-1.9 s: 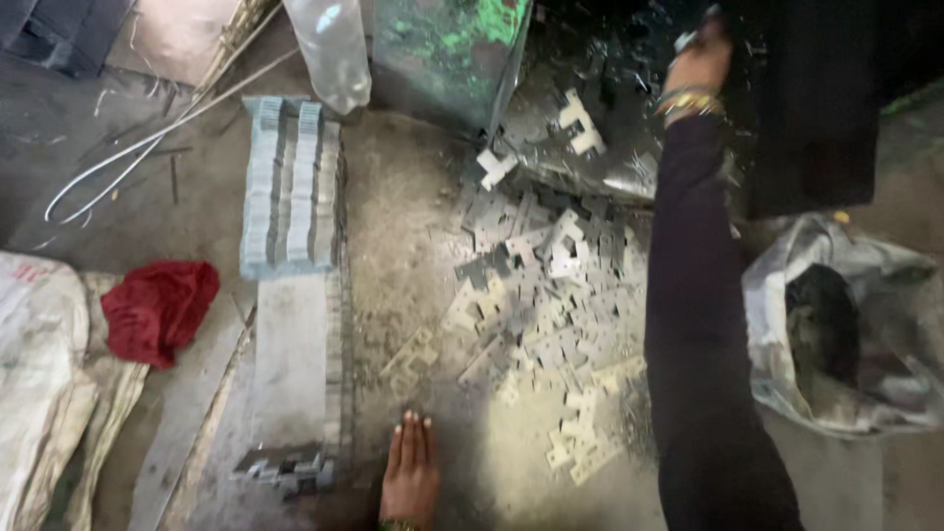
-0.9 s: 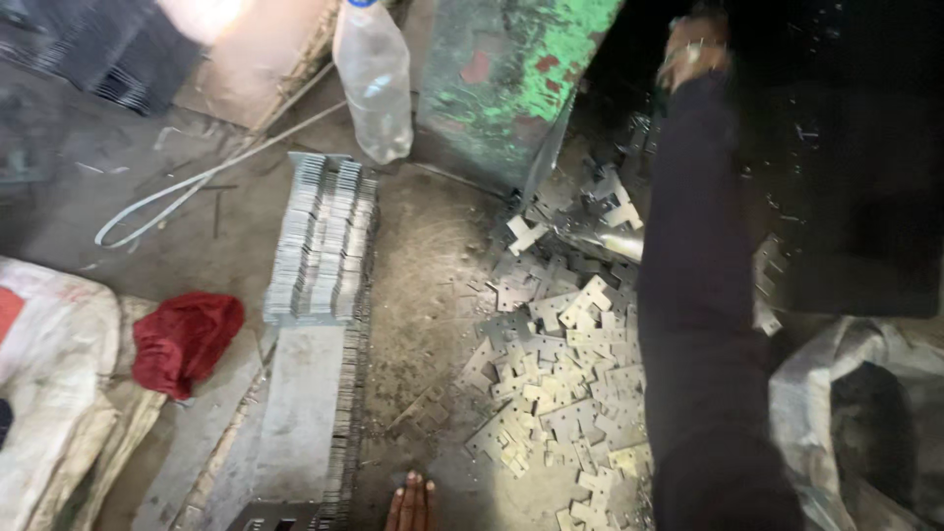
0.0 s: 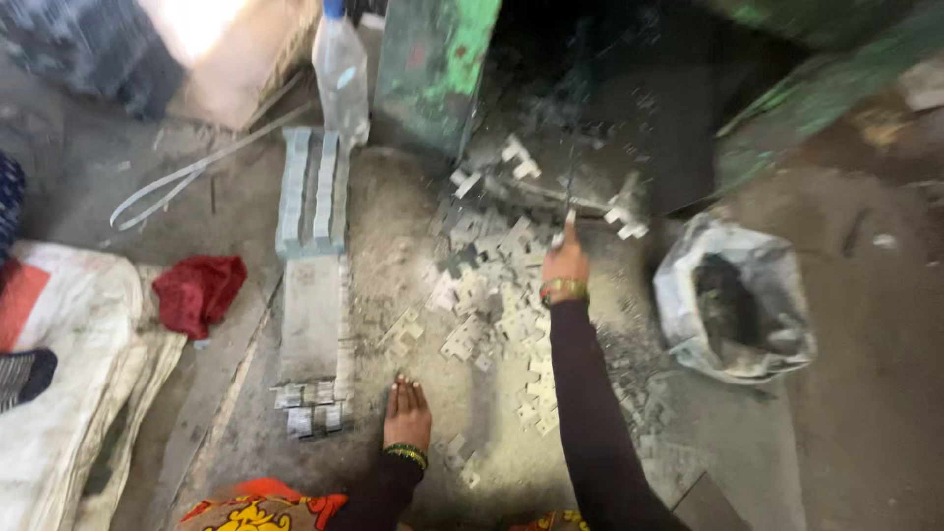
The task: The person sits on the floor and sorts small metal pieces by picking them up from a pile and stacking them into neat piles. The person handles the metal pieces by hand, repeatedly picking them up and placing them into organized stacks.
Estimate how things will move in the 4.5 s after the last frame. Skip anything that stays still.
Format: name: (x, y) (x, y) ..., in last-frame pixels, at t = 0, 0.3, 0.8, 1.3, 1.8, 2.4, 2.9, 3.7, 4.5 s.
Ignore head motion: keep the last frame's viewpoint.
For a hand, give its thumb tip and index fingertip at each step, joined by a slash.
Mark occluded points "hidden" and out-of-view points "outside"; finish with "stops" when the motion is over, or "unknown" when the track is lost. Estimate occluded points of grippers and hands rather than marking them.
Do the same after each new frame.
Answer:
long thin metal rod: (571, 170) (569, 330) (587, 383) (547, 224) outside (608, 480) (594, 300) (531, 296) (581, 351)
left hand: (419, 407)/(413, 379) (427, 395)/(420, 371) (448, 449)/(448, 415) (445, 448)/(449, 421) (457, 456)/(462, 431) (469, 454)/(480, 432) (527, 475)/(549, 448) (469, 466)/(480, 428) (493, 497)/(496, 456)
right hand: (558, 251)/(568, 222) (562, 431)/(570, 397) outside/(611, 500) (551, 318)/(557, 287) outside outside (579, 399)/(588, 368) (542, 390)/(547, 353) (595, 498)/(595, 466)

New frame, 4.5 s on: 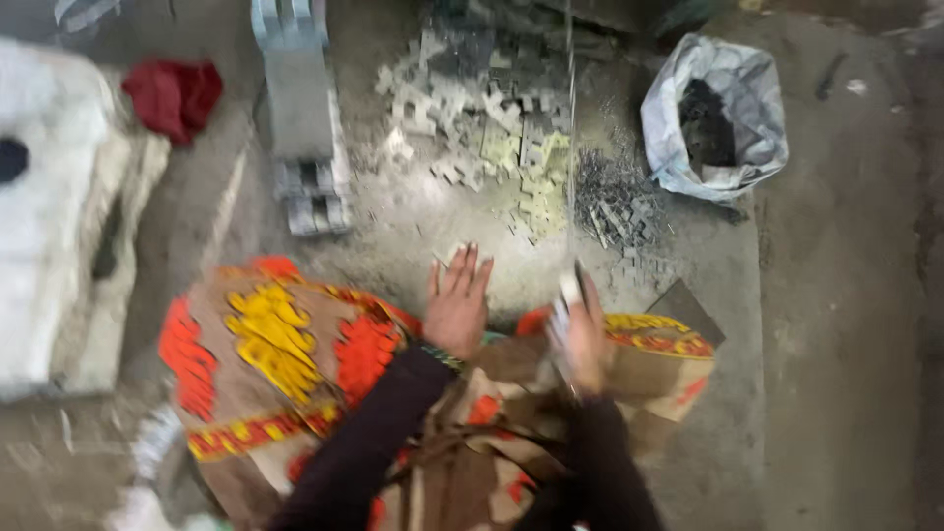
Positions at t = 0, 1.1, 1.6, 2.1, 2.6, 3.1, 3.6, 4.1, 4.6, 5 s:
small stack of notched metal plates: hidden hidden hidden (422, 237) (421, 246) (414, 246) (399, 242) (408, 251) (430, 257) (461, 265)
notched metal plate: (471, 264) (471, 264) (463, 230) hidden hidden hidden hidden hidden hidden hidden
notched metal plate: hidden hidden hidden hidden (505, 218) (465, 207) (476, 205) hidden hidden hidden
notched metal plate: hidden hidden (555, 234) (555, 234) (555, 234) (555, 234) (555, 234) (555, 234) (569, 235) (477, 262)
left hand: (482, 293)/(486, 256) (433, 223)/(431, 204) (419, 222)/(423, 229) (429, 221)/(445, 227) (427, 222)/(445, 233) (418, 224)/(437, 236) (398, 218)/(420, 227) (379, 214)/(430, 233) (439, 234)/(450, 250) (451, 228)/(476, 259)
right hand: (574, 295)/(575, 273) (505, 244)/(515, 237) (460, 265)/(473, 258) (510, 225)/(523, 207) (501, 238)/(526, 217) (522, 226)/(525, 213) (484, 226)/(490, 218) (463, 261)/(475, 258) (576, 248)/(571, 224) (513, 224)/(512, 209)

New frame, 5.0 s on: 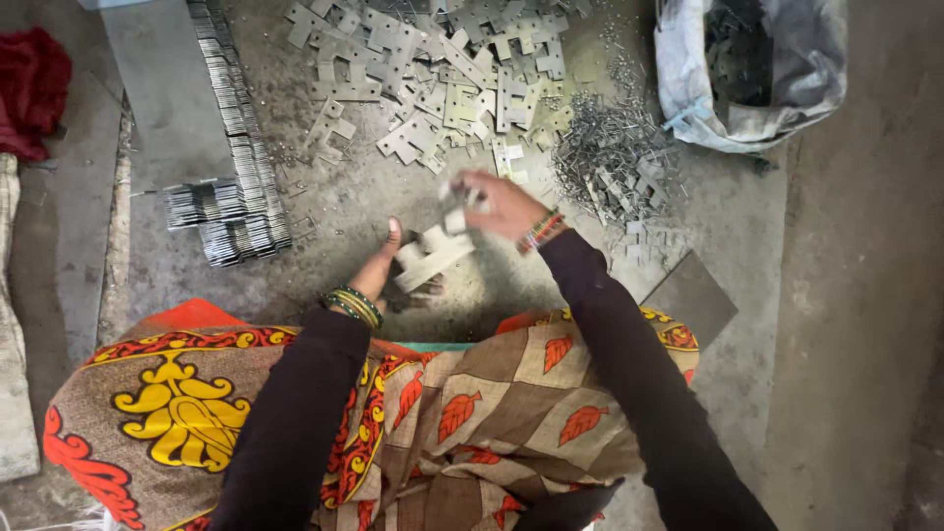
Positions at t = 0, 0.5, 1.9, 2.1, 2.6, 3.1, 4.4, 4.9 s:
small stack of notched metal plates: (413, 268) (390, 245) (340, 217) (330, 224) (310, 265) (357, 252) stops
left hand: (395, 227)/(432, 255) (395, 227)/(415, 238) (369, 228)/(364, 209) (358, 230)/(351, 211) (291, 241)/(315, 234) (317, 233)/(363, 224) (316, 226)/(367, 222) (320, 224)/(364, 225)
right hand: (473, 207)/(470, 189) (459, 198)/(452, 172) (341, 128)/(311, 65) (384, 170)/(354, 118) (355, 183)/(354, 152) (456, 156)/(468, 133) (456, 185)/(432, 158) (458, 204)/(450, 176)

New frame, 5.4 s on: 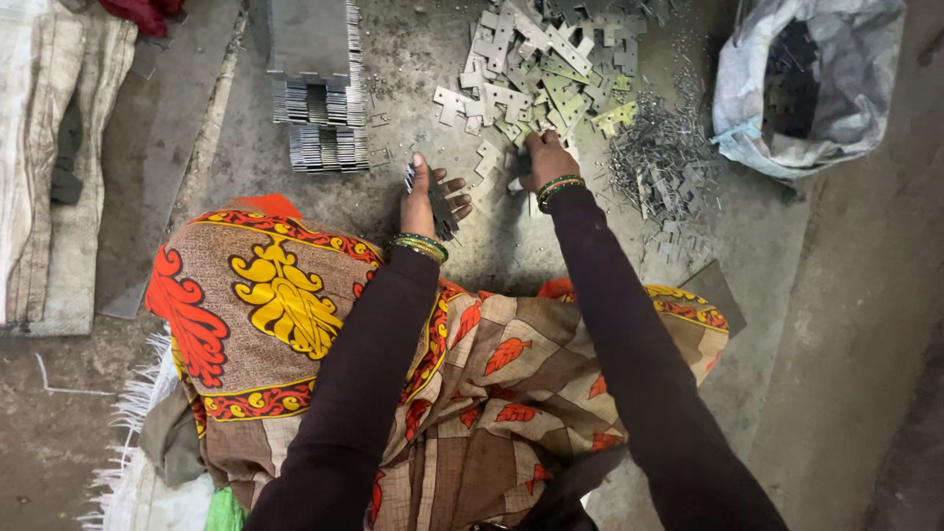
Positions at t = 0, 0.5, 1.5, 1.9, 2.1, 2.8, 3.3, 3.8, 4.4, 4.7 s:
small stack of notched metal plates: (434, 202) (433, 193) (431, 198) (447, 202) (447, 202) (456, 200) (459, 200) (457, 200) (471, 201) (470, 194)
notched metal plate: (488, 158) (488, 158) (477, 188) hidden hidden hidden hidden hidden hidden hidden
notched metal plate: hidden hidden (541, 203) (537, 194) (530, 184) hidden hidden hidden hidden hidden
left hand: (415, 161)/(444, 175) (429, 165)/(446, 172) (431, 164)/(443, 179) (446, 165)/(463, 180) (449, 167)/(457, 181) (455, 170)/(468, 185) (450, 167)/(470, 180) (455, 166)/(471, 175) (458, 164)/(484, 180) (456, 166)/(484, 173)
right hand: (524, 180)/(528, 146) (511, 187)/(517, 154) (478, 211)/(490, 210) (529, 212)/(557, 216) (514, 203)/(524, 206) (545, 193)/(543, 153) (548, 188)/(560, 162) (561, 164)/(568, 152) (553, 177)/(561, 168) (539, 211)/(557, 183)

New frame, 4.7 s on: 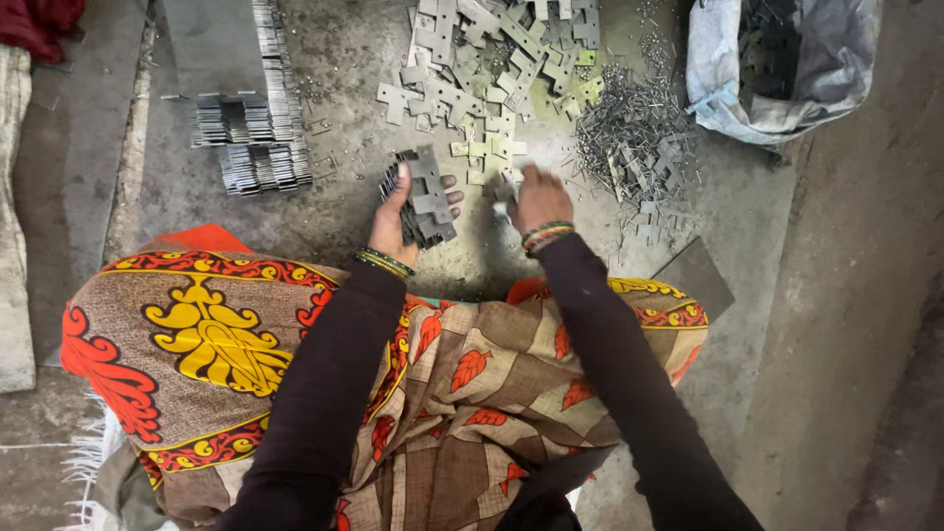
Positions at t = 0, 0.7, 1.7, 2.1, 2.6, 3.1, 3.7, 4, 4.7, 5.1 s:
small stack of notched metal plates: (420, 199) (417, 199) (412, 201) (409, 196) (397, 199) (391, 195) (393, 203) (397, 199) (402, 202) (415, 203)
left hand: (398, 172)/(435, 172) (392, 170)/(427, 171) (398, 171)/(423, 167) (395, 169)/(421, 168) (377, 169)/(400, 167) (369, 168)/(395, 165) (372, 170)/(393, 164) (375, 168)/(394, 165) (384, 172)/(402, 170) (401, 175)/(419, 173)
right hand: (507, 202)/(523, 170) (582, 147)/(586, 154) (525, 155)/(513, 139) (646, 92)/(680, 67) (498, 162)/(486, 119) (486, 188)/(491, 165) (463, 191)/(475, 175) (451, 188)/(466, 177) (625, 135)/(639, 108) (507, 174)/(504, 154)

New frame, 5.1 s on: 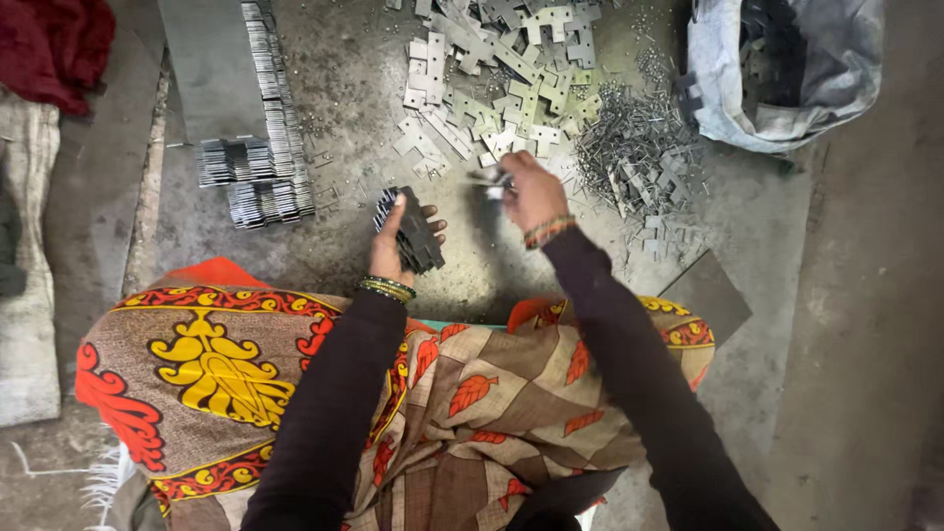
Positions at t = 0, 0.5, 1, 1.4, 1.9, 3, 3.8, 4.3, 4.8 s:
left hand: (395, 203)/(414, 199) (411, 215)/(429, 193) (399, 200)/(416, 190) (393, 197)/(412, 191) (405, 202)/(419, 195) (414, 197)/(443, 197) (375, 195)/(423, 178) (413, 201)/(433, 188) (412, 200)/(433, 186)
right hand: (502, 196)/(497, 177) (531, 206)/(518, 180) (479, 212)/(482, 191) (627, 123)/(624, 127) (537, 186)/(543, 178) (481, 163)/(499, 145) (527, 200)/(523, 159) (531, 166)/(537, 152) (546, 198)/(551, 172)

